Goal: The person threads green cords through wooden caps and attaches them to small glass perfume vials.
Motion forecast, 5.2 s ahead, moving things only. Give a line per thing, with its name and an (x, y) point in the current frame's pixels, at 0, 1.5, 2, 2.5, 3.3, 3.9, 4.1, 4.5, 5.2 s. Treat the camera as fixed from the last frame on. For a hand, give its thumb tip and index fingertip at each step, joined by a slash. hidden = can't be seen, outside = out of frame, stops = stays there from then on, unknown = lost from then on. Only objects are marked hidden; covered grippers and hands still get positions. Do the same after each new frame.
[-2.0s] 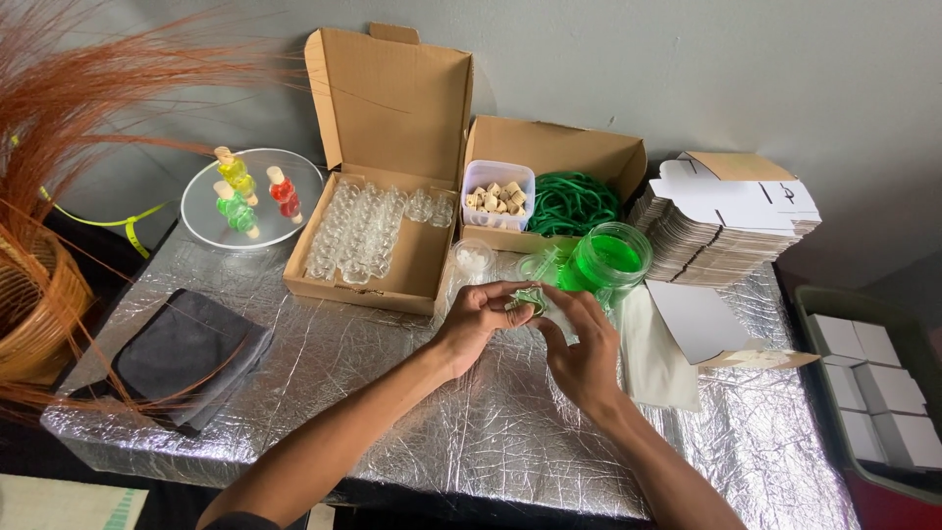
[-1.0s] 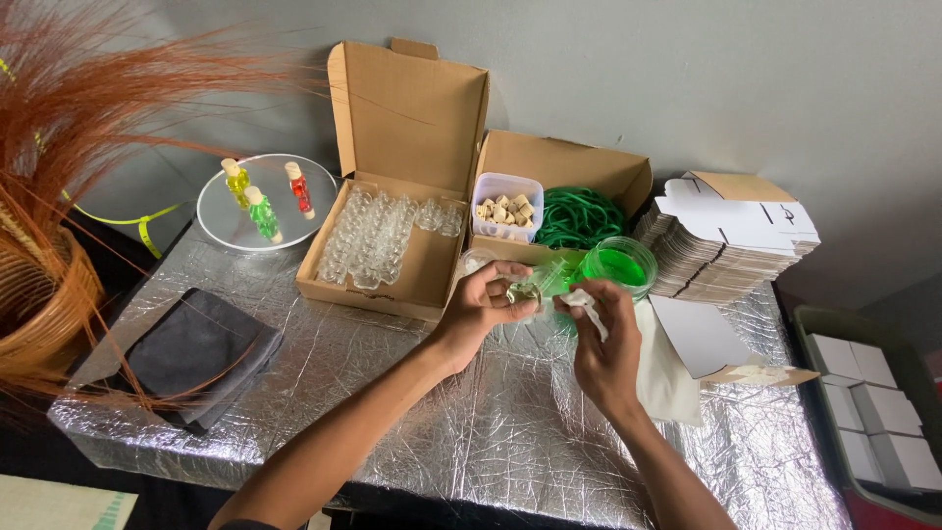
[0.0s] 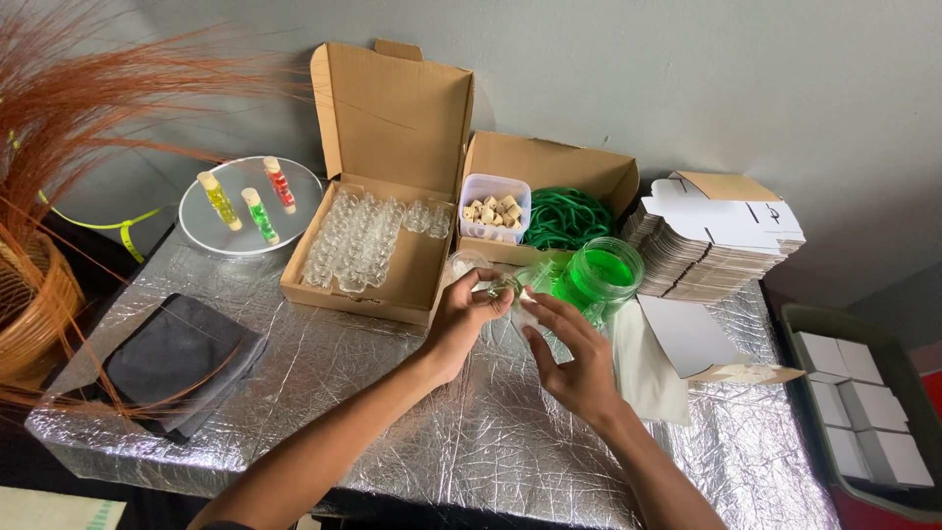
small glass vial of green liquid: (505, 290) (521, 299) (526, 308) (541, 309) (538, 346) (526, 291) (527, 293) (534, 321) (529, 336)
crumpled white tissue: (523, 311) (549, 308) hidden hidden (544, 359) (570, 322) (573, 326) hidden hidden
left hand: (513, 292)/(508, 277) (527, 315)/(525, 291) (537, 321)/(536, 300) (529, 326)/(544, 285) (517, 320)/(546, 333) (525, 304)/(529, 280) (525, 302)/(527, 277) (534, 334)/(534, 315) (527, 351)/(550, 322)
right hand: (524, 326)/(519, 304) (564, 290)/(536, 305) (534, 329)/(533, 296) (551, 327)/(549, 296) (547, 362)/(542, 369) (571, 318)/(553, 318) (576, 313)/(555, 330) (559, 320)/(559, 345) (575, 327)/(573, 341)

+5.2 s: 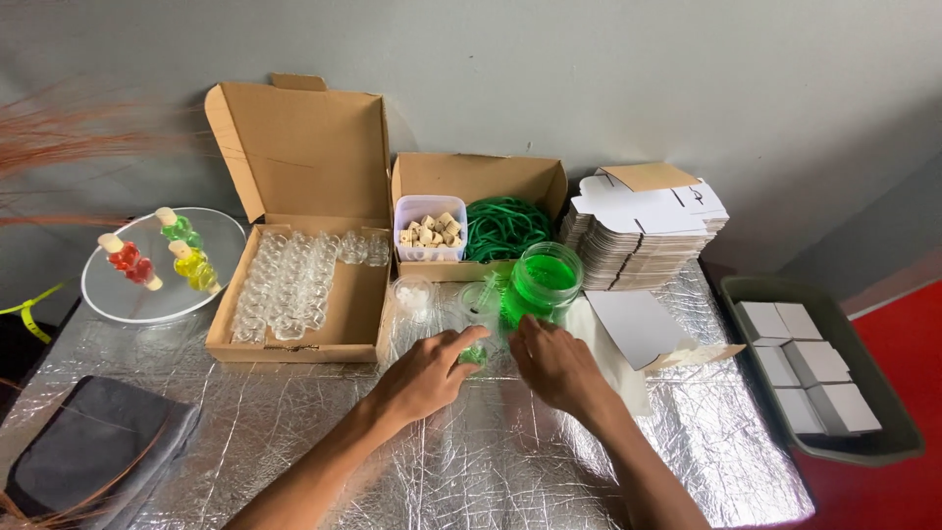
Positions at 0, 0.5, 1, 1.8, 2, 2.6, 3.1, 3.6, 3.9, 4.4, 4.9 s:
wooden cap: hidden hidden hidden hidden hidden hidden hidden hidden hidden (439, 260) (436, 314)
left hand: (473, 370)/(492, 337) (472, 365)/(489, 348) (464, 357)/(482, 345) (471, 355)/(478, 339) (469, 353)/(477, 343) (477, 356)/(478, 331) (481, 360)/(485, 345) (471, 354)/(470, 353) (465, 346)/(465, 338) (446, 311)/(410, 265) (450, 322)/(448, 304)
right hand: (518, 337)/(519, 351) (588, 347)/(577, 351) (602, 338)/(594, 343) (606, 257)/(622, 225) (620, 256)/(623, 225) (483, 235)/(474, 228) (442, 242)/(410, 253) (446, 222)/(441, 231) (436, 237)/(441, 232) (440, 273)/(443, 260) (489, 221)/(490, 218)

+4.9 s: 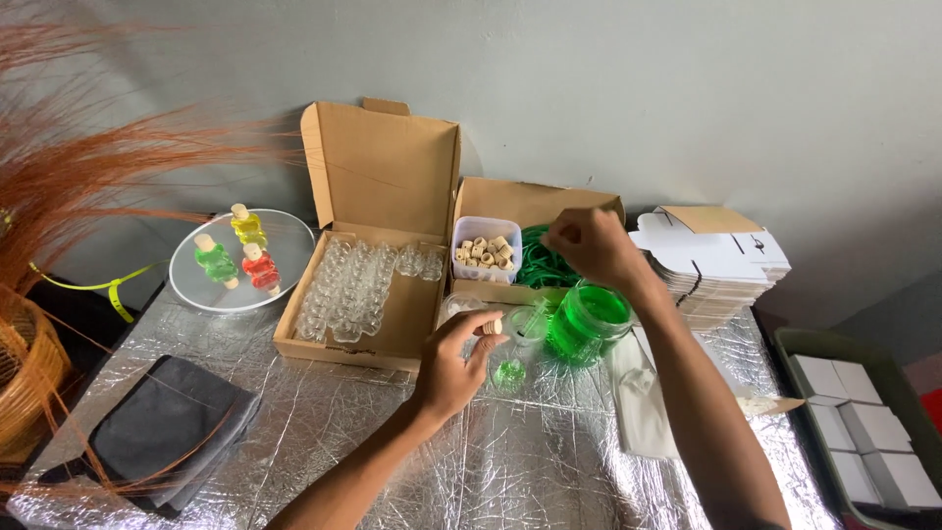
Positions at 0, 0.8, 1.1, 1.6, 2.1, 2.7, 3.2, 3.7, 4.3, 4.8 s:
wooden cap: (492, 327) (498, 336) (506, 341) (501, 344) (526, 398) (514, 428) (504, 405) (509, 403) (514, 398) (515, 397)
green cord: hidden (577, 189) (623, 163) (583, 350) (596, 427) (620, 408) (612, 383) (617, 385) (621, 387) (622, 392)
left hand: (505, 337)/(504, 318) (498, 342)/(508, 335) (509, 349)/(514, 337) (503, 353)/(515, 345) (540, 421)/(541, 396) (523, 448)/(522, 426) (515, 427)/(502, 403) (515, 415)/(505, 403) (517, 412)/(515, 391) (516, 411)/(515, 391)
right hand: (549, 242)/(550, 241) (613, 182)/(609, 183) (646, 137)/(646, 158) (630, 348)/(621, 340) (641, 396)/(648, 356) (541, 423)/(545, 436) (535, 435)/(529, 439) (527, 426)/(523, 430) (524, 409)/(520, 398) (529, 407)/(524, 377)

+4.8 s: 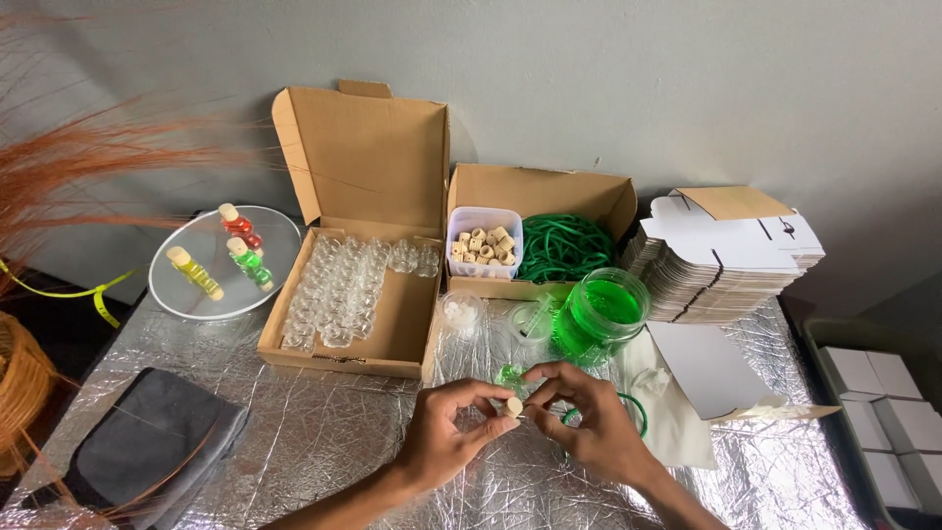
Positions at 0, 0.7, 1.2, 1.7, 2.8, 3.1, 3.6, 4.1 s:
right hand: (528, 418)/(522, 383) (524, 429)/(519, 397) (525, 425)/(527, 415) (519, 425)/(522, 415) (521, 426)/(525, 419) (524, 427)/(522, 416) (526, 424)/(523, 404) (509, 436)/(506, 411)

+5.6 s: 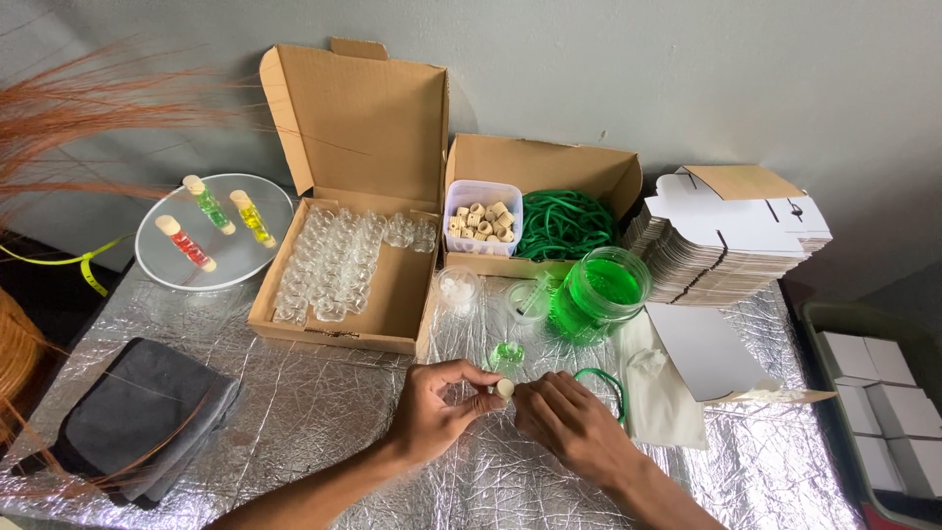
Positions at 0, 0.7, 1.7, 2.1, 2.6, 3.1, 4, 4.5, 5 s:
wooden cap: (503, 389) (505, 391) (510, 413) (529, 397) (516, 415) (538, 394) (477, 375) (486, 377) (468, 359)
green cord: (603, 383) (603, 384) (600, 383) (504, 381) (518, 376) (499, 371) (504, 380) (505, 398) (497, 388)
left hand: (506, 403)/(501, 386) (505, 402)/(502, 386) (500, 404)/(507, 403) (436, 339)/(447, 342) (505, 417)/(509, 402) (448, 342)/(454, 340) (495, 391)/(492, 369) (493, 391)/(480, 376) (480, 372)/(473, 357)
right hand: (521, 417)/(520, 400) (529, 392)/(503, 408) (514, 417)/(510, 430) (531, 397)/(528, 413) (517, 416)/(513, 430) (542, 389)/(539, 412) (535, 396)/(511, 423) (487, 494)/(492, 494) (493, 499)/(520, 508)

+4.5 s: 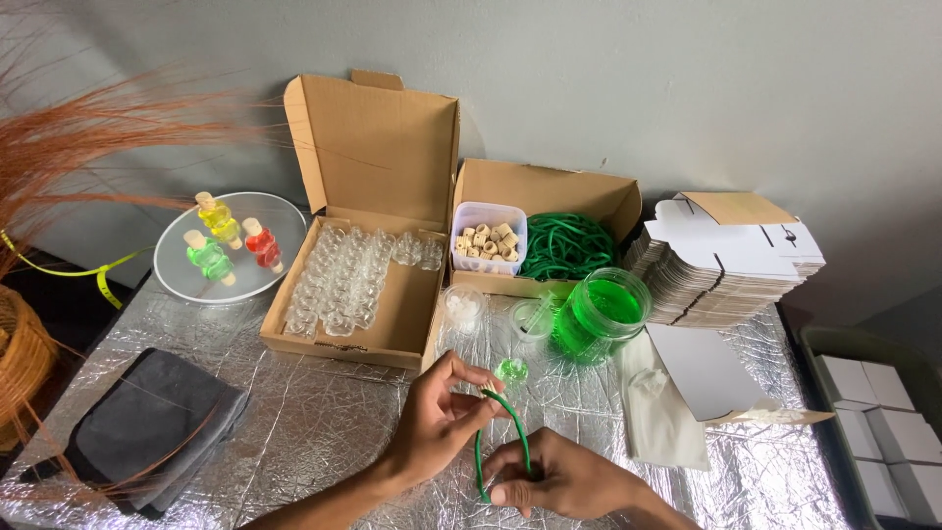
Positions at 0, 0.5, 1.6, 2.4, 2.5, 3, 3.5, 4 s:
wooden cap: (487, 390) (470, 372) (440, 344) (476, 405) (473, 403) (485, 386) (424, 330) (432, 337)
green cord: (506, 411) (498, 401) (455, 401) (508, 409) (504, 406) (505, 413) (474, 366) (467, 397)
left hand: (495, 404)/(482, 389) (481, 385)/(475, 370) (455, 357)/(453, 333) (485, 427)/(487, 406) (482, 428)/(485, 404) (496, 403)/(495, 386) (438, 336)/(429, 320) (445, 351)/(438, 325)
right hand: (487, 505)/(492, 506) (493, 511)/(520, 521) outside (541, 413)/(543, 446) (524, 423)/(527, 449) (481, 475)/(458, 474) (517, 412)/(503, 434) (491, 489)/(492, 514)

